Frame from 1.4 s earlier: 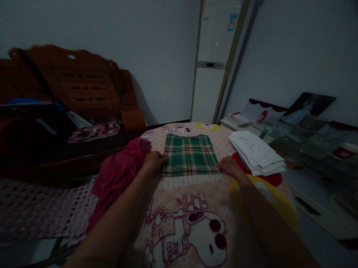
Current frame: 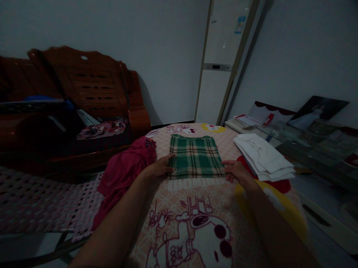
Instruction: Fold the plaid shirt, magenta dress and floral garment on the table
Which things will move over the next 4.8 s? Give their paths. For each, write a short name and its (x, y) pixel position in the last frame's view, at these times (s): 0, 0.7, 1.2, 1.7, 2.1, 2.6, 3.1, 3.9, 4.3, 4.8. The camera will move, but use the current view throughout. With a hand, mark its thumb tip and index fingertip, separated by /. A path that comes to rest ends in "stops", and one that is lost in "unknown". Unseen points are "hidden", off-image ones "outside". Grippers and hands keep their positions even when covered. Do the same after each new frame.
green plaid shirt: (195, 157) (195, 158) (195, 157) (194, 159) (196, 156) (197, 164) stops
left hand: (176, 171)/(176, 155) (169, 165)/(170, 160) unknown
right hand: (223, 169)/(221, 163) (227, 170)/(226, 168) (217, 145)/(219, 142) (211, 136)/(214, 136) (216, 135)/(218, 135) (223, 154)/(223, 154) (226, 156)/(225, 157) (212, 166)/(212, 165) (216, 168)/(212, 168) (207, 161)/(205, 153)

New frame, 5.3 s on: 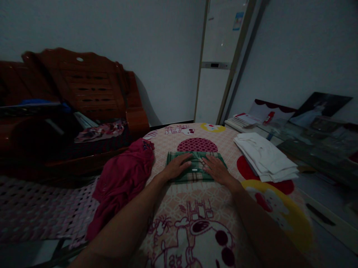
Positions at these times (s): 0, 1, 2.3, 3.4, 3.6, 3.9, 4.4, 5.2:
green plaid shirt: (196, 167) (196, 167) (194, 167) (195, 167) (195, 167) (195, 166) (197, 167) (266, 144)
left hand: (190, 163)/(193, 155) (169, 154)/(169, 154) (173, 157)/(171, 154) (172, 158)/(171, 151) (171, 158)/(171, 149) (172, 159)/(171, 153) (172, 155)/(173, 150) unknown
right hand: (204, 168)/(202, 159) (216, 161)/(214, 156) (216, 159)/(217, 153) (216, 156)/(216, 154) (218, 155)/(218, 152) (218, 158)/(217, 158) (223, 155)/(223, 156) (290, 155)/(291, 156)

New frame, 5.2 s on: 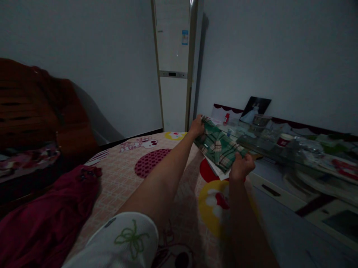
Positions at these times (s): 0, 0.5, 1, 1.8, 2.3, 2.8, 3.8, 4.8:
green plaid shirt: (219, 147) (222, 155) stops
magenta dress: (48, 216) (48, 216) (32, 240) (66, 226) (106, 210) (156, 189) (148, 193) (144, 200)
right hand: (237, 153)/(239, 154) (203, 159)/(201, 152) (180, 175)/(177, 170) (181, 175)/(179, 171) (174, 178)/(170, 173) (200, 163)/(199, 165) (171, 185)/(167, 187) (178, 182)/(175, 178)

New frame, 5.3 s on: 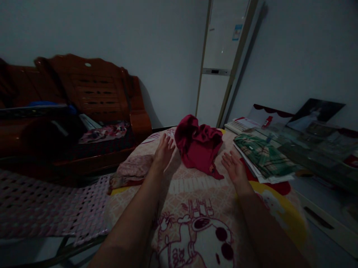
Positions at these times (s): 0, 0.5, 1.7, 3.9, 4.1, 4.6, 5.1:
magenta dress: (199, 145) (200, 148) (195, 159) hidden (197, 169) (198, 172) (203, 171)
left hand: (169, 137)/(169, 132) (191, 161)/(186, 163) (167, 158)/(168, 151) unknown
right hand: (230, 153)/(229, 150) (210, 164)/(211, 165) (230, 164)/(225, 160) (218, 168)/(215, 165) (218, 168)/(215, 166) (216, 154)/(213, 153) (231, 136)/(228, 137)

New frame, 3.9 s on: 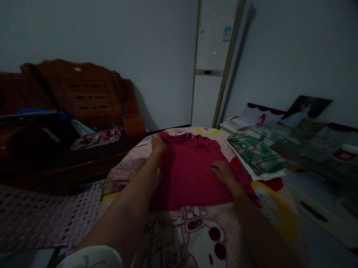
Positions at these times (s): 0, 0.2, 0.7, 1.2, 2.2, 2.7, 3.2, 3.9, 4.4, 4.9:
right hand: (213, 169)/(210, 166) (213, 169)/(210, 167) (210, 155)/(208, 154) (225, 136)/(222, 137) (212, 169)/(212, 171) (216, 187)/(212, 185) (227, 192)/(221, 191) (253, 189)/(248, 178) (250, 190)/(244, 186) (229, 195)/(224, 193)

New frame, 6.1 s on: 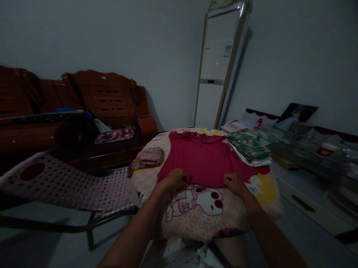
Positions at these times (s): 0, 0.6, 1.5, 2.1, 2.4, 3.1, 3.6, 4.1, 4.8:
left hand: (186, 183)/(188, 183) (166, 168)/(162, 167) (169, 150)/(167, 150) (180, 147)/(180, 144) (186, 154)/(185, 149) (178, 151)/(174, 150) (174, 154)/(170, 151) (169, 164)/(167, 158) (180, 170)/(178, 173)
right hand: (225, 180)/(227, 185) (200, 172)/(197, 168) (187, 180)/(185, 170) (186, 180)/(185, 170) (189, 176)/(188, 166) (204, 168)/(205, 162) (192, 177)/(188, 171) (191, 177)/(187, 171) (190, 171)/(187, 171)

